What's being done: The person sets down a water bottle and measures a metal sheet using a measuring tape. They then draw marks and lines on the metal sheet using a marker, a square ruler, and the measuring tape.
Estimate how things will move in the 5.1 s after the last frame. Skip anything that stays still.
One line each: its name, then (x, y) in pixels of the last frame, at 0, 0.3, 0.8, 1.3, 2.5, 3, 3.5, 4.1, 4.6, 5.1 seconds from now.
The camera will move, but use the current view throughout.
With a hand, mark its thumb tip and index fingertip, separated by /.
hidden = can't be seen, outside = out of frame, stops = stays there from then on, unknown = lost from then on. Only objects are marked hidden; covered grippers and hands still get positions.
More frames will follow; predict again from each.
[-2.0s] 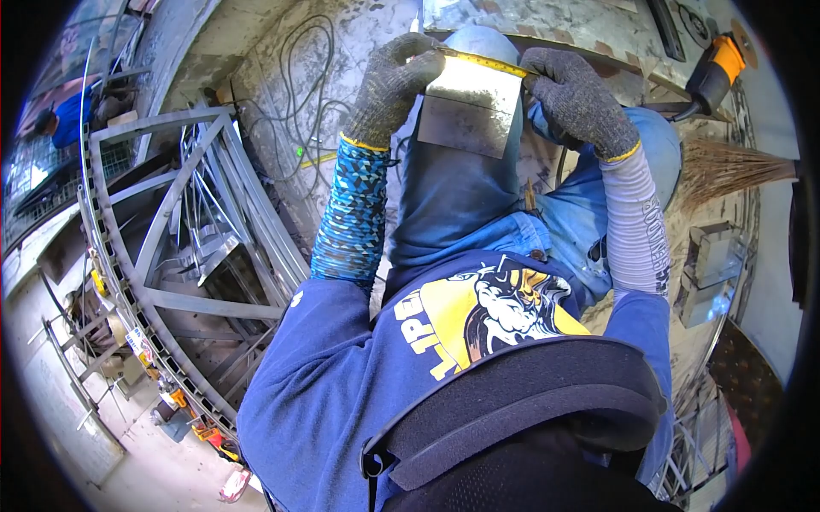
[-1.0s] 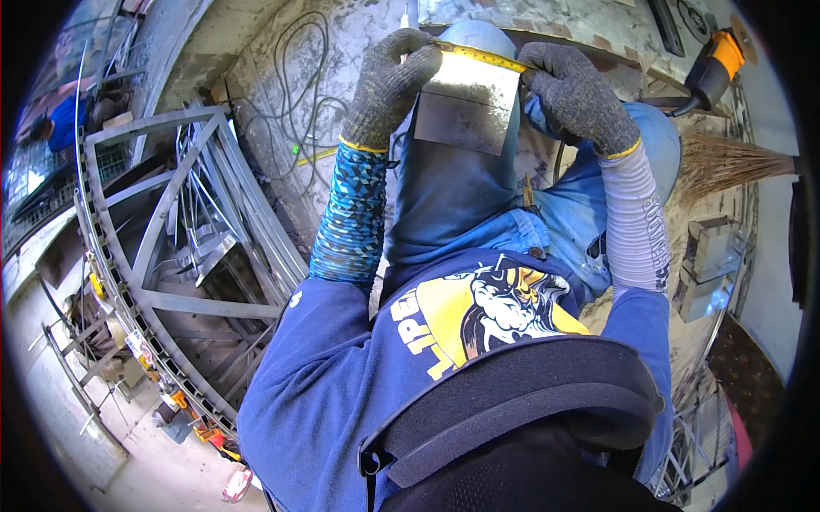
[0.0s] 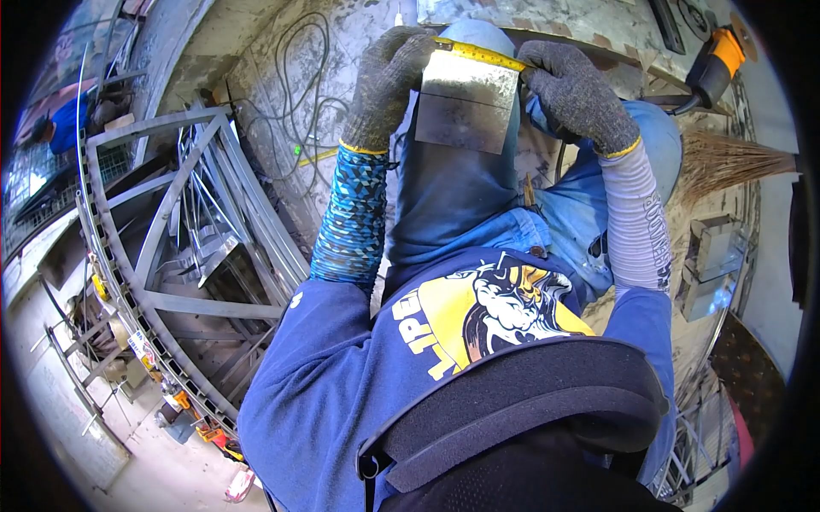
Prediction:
small square metal sheet: (466, 101) (466, 102) (467, 100) (467, 100) (467, 101) (469, 100) (483, 107) (487, 79) (491, 83) (493, 83)
white and red marker pen: (398, 20) (393, 20) (389, 24) (389, 24) (388, 26) (362, 77) (381, 118) (464, 133) stops
left hand: (427, 44)/(436, 40) (420, 47)/(429, 41) (423, 56)/(427, 42) (423, 56)/(428, 42) (420, 55)/(425, 43) (362, 79)/(354, 21) (433, 87)/(428, 51) (490, 109)/(485, 87) stops

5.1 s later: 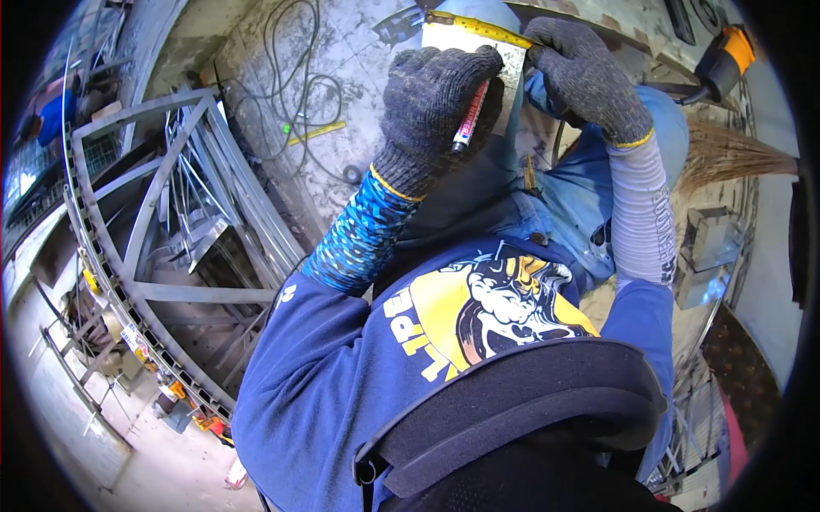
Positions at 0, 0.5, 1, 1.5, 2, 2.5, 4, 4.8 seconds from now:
small square metal sheet: (497, 59) (503, 58) (505, 60) (506, 61) (507, 62) (507, 62) (460, 77) (454, 45)
yellow measuring tape: (495, 32) (496, 35) (496, 33) (497, 34) (497, 35) (497, 34) (468, 109) (469, 74)
white and red marker pen: (471, 113) (475, 114) (475, 113) (474, 114) (472, 116) (472, 116) (360, 97) (356, 72)
left hand: (494, 93)/(496, 63) (490, 89)/(493, 62) (491, 87)/(494, 60) (492, 87)/(495, 60) (491, 86)/(494, 62) (491, 88)/(496, 61) (401, 101)/(393, 61) (410, 73)/(393, 39)
right hand: (537, 49)/(527, 32) (534, 49)/(526, 34) (536, 52)/(529, 38) (539, 54)/(531, 37) (542, 53)/(534, 35) (541, 53)/(532, 34) (512, 132)/(516, 125) (509, 99)/(512, 86)

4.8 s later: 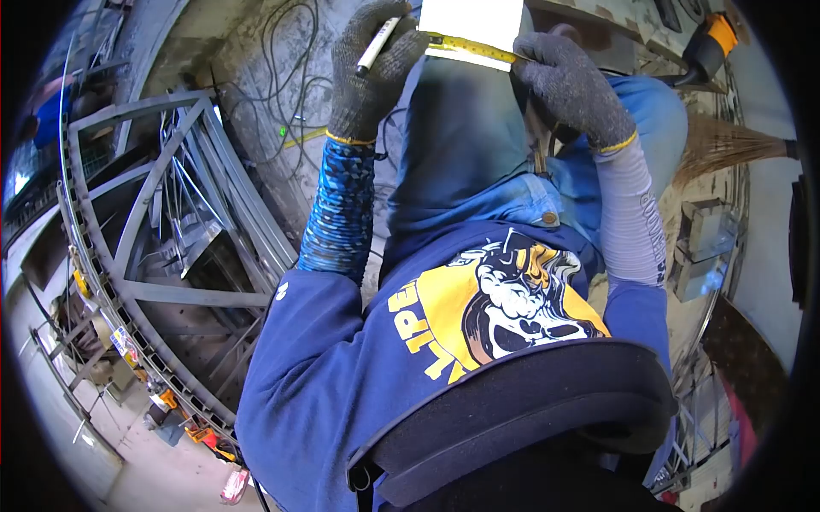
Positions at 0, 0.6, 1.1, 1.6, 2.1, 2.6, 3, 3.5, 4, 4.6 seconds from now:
white and red marker pen: (378, 44) (382, 50) (385, 40) (384, 42) (366, 86) (441, 110) (455, 114) stops
left hand: (429, 47)/(415, 14) (431, 50)/(412, 16) (431, 37)/(410, 8) (431, 36)/(411, 5) (419, 52)/(413, 29) (476, 93)/(459, 67) (483, 99)/(475, 68) stops
right hand: (521, 73)/(522, 64) (525, 74)/(523, 70) (529, 56)/(526, 44) (526, 59)/(521, 46) (526, 60)/(520, 42) (528, 61)/(522, 47) (528, 60)/(524, 48) (532, 60)/(533, 62) (528, 59)/(518, 37) (526, 59)/(518, 37)

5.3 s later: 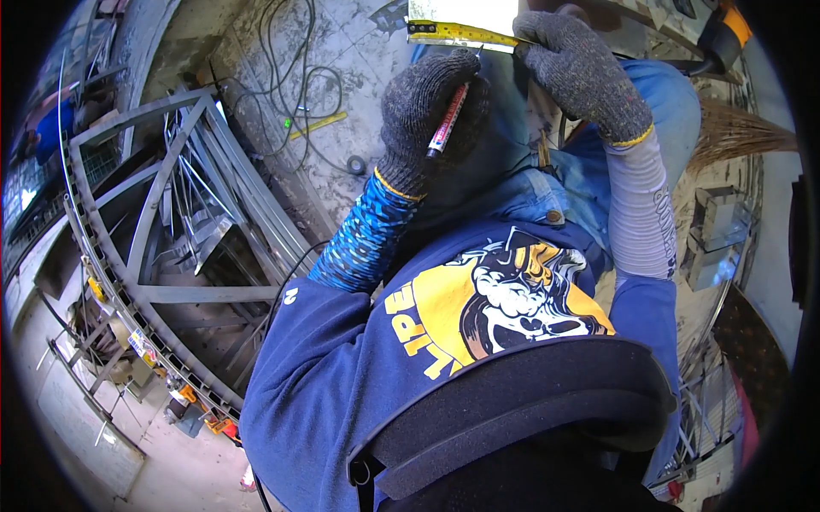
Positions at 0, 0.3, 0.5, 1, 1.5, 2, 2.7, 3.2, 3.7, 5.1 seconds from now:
small square metal sheet: (463, 13) (463, 12) (462, 12) (462, 9) (463, 2) (465, 15) (468, 19) (468, 19) (468, 19) (489, 18)
yellow measuring tape: (479, 35) (480, 35) (480, 35) (479, 35) (476, 36) (577, 8) (720, 59) outside outside outside
white and red marker pen: (450, 116) (450, 118) (450, 118) (445, 117) outside (367, 21) (292, 38) (340, 23) (313, 32) (371, 28)
left hand: (481, 96)/(472, 64) (481, 97)/(472, 65) (481, 97)/(471, 65) (475, 94)/(464, 66) outside (424, 16)/outside outside outside outside (424, 34)/outside
right hand: (530, 52)/(518, 30) (531, 57)/(517, 34) (530, 49)/(518, 25) (527, 49)/(520, 24) (523, 54)/(513, 32) (596, 38)/(582, 26) unknown

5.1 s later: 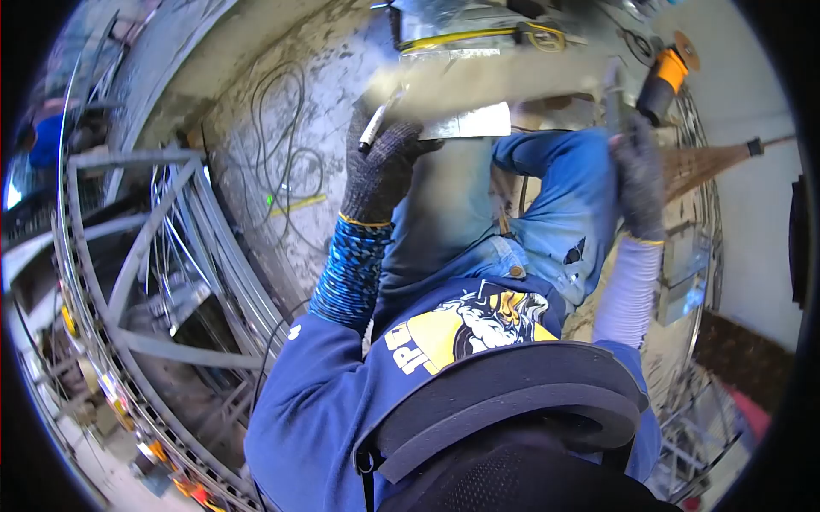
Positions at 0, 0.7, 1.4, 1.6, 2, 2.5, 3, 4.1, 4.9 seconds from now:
small square metal sheet: (461, 118) (587, 149) (592, 134) (601, 127) (591, 107) (599, 41) (572, 49) stops
white and red marker pen: (377, 123) (521, 129) (512, 109) (509, 103) (491, 85) outside (467, 22) (470, 27) (470, 29)
steel square ruler: (506, 79) (523, 173) (535, 143) (552, 124) (538, 101) (548, 34) (526, 50) stops
left hand: (416, 131)/(401, 92) (526, 174)/(535, 147) (504, 107)/(524, 98) (488, 98)/(529, 93) (536, 108)/(541, 91) (526, 19)/(536, 3) (510, 33)/(514, 17) (511, 40)/(520, 22) (506, 35)/(515, 17)
right hand: (613, 132)/(620, 114) (615, 232)/(597, 208) (618, 194)/(617, 174) (627, 189)/(627, 167) (609, 164)/(607, 142) (623, 98)/(613, 85) (596, 99)/(587, 86) (573, 107)/(577, 91) (595, 103)/(589, 91)

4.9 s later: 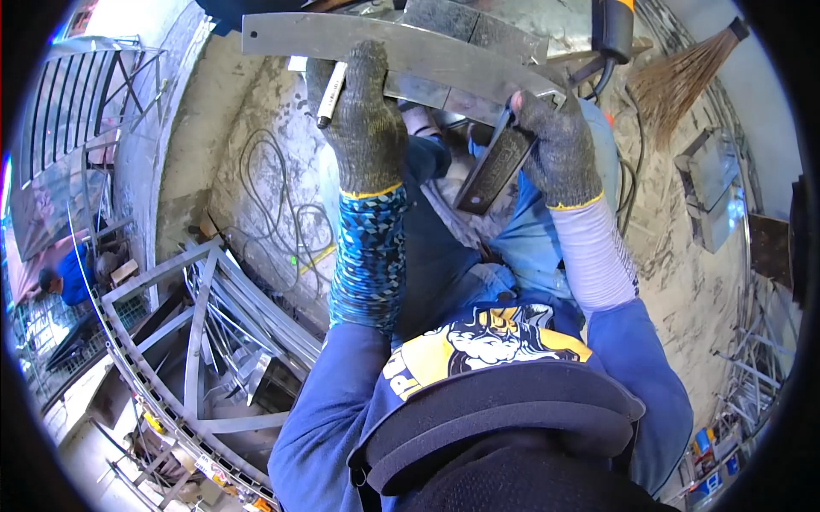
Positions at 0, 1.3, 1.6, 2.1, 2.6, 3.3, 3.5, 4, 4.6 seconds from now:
left hand: (377, 69)/(371, 45) (385, 68)/(375, 47) (387, 71)/(374, 48) (380, 66)/(374, 51) (384, 79)/(383, 54) (388, 73)/(386, 51) (385, 69)/(384, 49) (386, 66)/(377, 46) (391, 79)/(386, 54)

